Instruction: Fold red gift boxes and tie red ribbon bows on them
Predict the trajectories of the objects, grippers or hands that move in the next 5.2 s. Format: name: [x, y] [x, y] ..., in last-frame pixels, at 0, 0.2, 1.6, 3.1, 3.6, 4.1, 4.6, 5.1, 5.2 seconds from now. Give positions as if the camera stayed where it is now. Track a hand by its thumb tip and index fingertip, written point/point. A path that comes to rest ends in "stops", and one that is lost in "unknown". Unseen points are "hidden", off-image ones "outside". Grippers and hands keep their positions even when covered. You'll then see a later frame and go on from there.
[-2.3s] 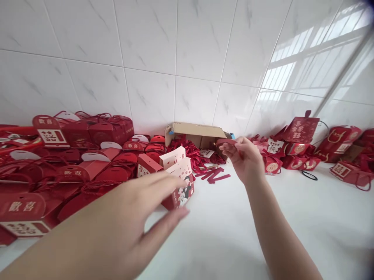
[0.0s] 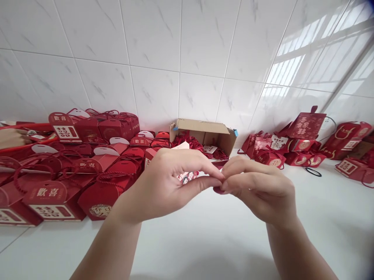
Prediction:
pink-topped bride and groom gift box: [187, 177] [187, 177] [182, 180] [149, 217] [180, 231] [185, 231] [192, 227] [189, 212] [190, 212]
dark red handle strap: [221, 187] [223, 205] [210, 174] [222, 174] [223, 167] [228, 169] [219, 173] [221, 163] [222, 163]
left hand: [221, 183]/[227, 183] [224, 194]/[224, 201] [179, 166]/[180, 159] [175, 123]/[195, 138] [213, 173]/[222, 172] [219, 178]/[230, 164] [216, 168]/[225, 152] [205, 168]/[218, 173] [205, 172]/[222, 173]
right hand: [230, 187]/[221, 196] [230, 201]/[226, 215] [220, 151]/[221, 152] [224, 182]/[227, 179] [215, 192]/[213, 194] [219, 184]/[219, 188] [222, 181]/[216, 199] [220, 172]/[213, 183] [219, 171]/[214, 181]

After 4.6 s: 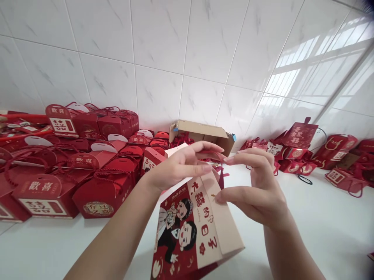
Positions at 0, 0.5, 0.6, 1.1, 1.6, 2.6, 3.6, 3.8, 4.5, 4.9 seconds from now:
pink-topped bride and groom gift box: [193, 226] [188, 212] [189, 212] [192, 203] [194, 203] [204, 198] [221, 148] [220, 145] [220, 142] [231, 169]
dark red handle strap: [221, 174] [224, 165] [224, 164] [232, 157] [234, 155] [238, 154] hidden hidden [247, 166] [240, 153]
left hand: [219, 168]/[227, 154] [208, 168]/[220, 174] [208, 172]/[223, 174] [215, 166]/[226, 161] [219, 165]/[227, 161] [228, 169]/[235, 165] [219, 168]/[243, 172] [219, 169]/[243, 175] [219, 167]/[237, 172] [215, 166]/[226, 161]
right hand: [223, 182]/[217, 199] [221, 174]/[215, 184] [220, 172]/[215, 181] [227, 167]/[221, 173] [229, 165]/[225, 171] [236, 163]/[231, 170] [243, 161]/[240, 167] [244, 161]/[240, 168] [236, 162]/[234, 162] [240, 161]/[235, 168]

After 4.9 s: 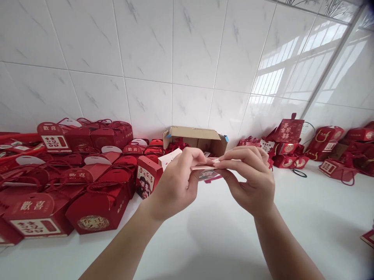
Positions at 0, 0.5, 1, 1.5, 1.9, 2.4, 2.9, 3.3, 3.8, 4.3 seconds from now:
pink-topped bride and groom gift box: [206, 171] [207, 178] [249, 170] [245, 166] stops
dark red handle strap: [222, 155] [216, 143] [257, 155] hidden hidden hidden hidden hidden hidden hidden
dark red handle strap: hidden hidden hidden hidden [213, 173] [208, 178] [213, 186] [209, 198] [219, 197] [217, 199]
left hand: [201, 169]/[209, 164] [197, 158]/[187, 141] [164, 137]/[150, 130] [161, 136]/[153, 128] [171, 142]/[165, 137] [203, 163]/[197, 157] [206, 182]/[208, 179] [210, 184]/[211, 200] [162, 161]/[160, 155] unknown
right hand: [222, 162]/[218, 170] [217, 162]/[216, 150] [253, 159]/[257, 158] [211, 182]/[206, 176] [209, 165]/[207, 164] [205, 167]/[205, 160] [218, 182]/[213, 190] [216, 191]/[208, 201] [226, 189]/[219, 198] [225, 192]/[216, 201]

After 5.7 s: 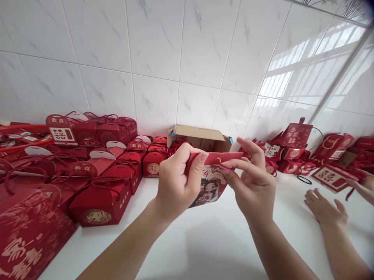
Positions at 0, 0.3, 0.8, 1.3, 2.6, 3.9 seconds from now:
red-topped cartoon couple gift box: [209, 179] [212, 177] [210, 183] [184, 162] [216, 194] [224, 185]
dark red handle strap: [225, 169] [226, 168] [231, 189] [203, 158] [251, 208] [251, 205]
left hand: [204, 155]/[206, 163] [209, 160]/[212, 166] [227, 179]/[207, 172] [192, 150]/[175, 154] [228, 200]/[225, 203] [229, 197]/[227, 199]
right hand: [223, 166]/[223, 167] [226, 167]/[226, 166] [223, 172]/[228, 174] [215, 176]/[214, 159] [237, 196]/[232, 184] [246, 195]/[237, 194]

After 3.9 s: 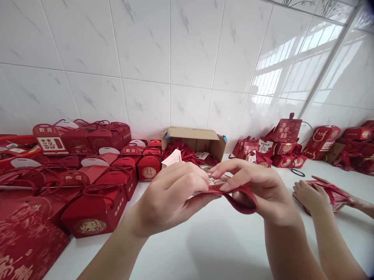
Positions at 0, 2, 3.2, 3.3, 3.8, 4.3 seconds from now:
red-topped cartoon couple gift box: [215, 185] [213, 175] [247, 178] stops
pink-topped gift box with two cartoon faces: [172, 159] [172, 173] [176, 194] [174, 196] stops
dark red handle strap: [242, 202] [219, 151] [249, 160] stops
left hand: [217, 196]/[213, 199] [176, 150]/[171, 151] [169, 177]/[172, 178] [167, 179]/[168, 180] [173, 182]/[169, 184] [173, 181]/[168, 184]
right hand: [233, 194]/[223, 194] [220, 157]/[219, 155] [207, 178]/[204, 180] [208, 176]/[205, 175] [207, 180]/[203, 178] [210, 172]/[211, 169]

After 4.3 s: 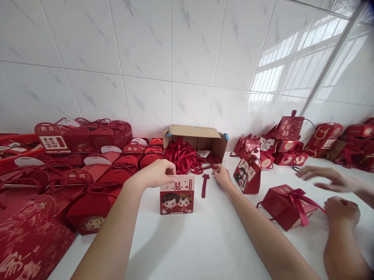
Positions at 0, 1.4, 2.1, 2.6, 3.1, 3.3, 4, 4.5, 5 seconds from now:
pink-topped gift box with two cartoon faces: [177, 195] [181, 205] [181, 205] [181, 205] [177, 194] [178, 192] [200, 173] [203, 175] [211, 175]
dark red handle strap: [205, 187] [204, 158] [206, 159] [200, 175] [207, 180] [206, 183] [205, 176] [210, 173] [213, 163]
left hand: [176, 179]/[171, 181] [206, 163]/[207, 170] [207, 163]/[210, 168] [202, 174]/[200, 183] [180, 181]/[178, 168] [171, 182]/[173, 171] [195, 149]/[191, 152] [203, 157]/[199, 160] [219, 175]/[198, 154]
right hand: [212, 170]/[213, 167] [210, 167]/[205, 161] [213, 166]/[212, 159] [206, 179]/[202, 172] [207, 172]/[200, 169] [209, 173]/[203, 174] [210, 162]/[208, 161] [212, 163]/[211, 160] [216, 160]/[224, 153]

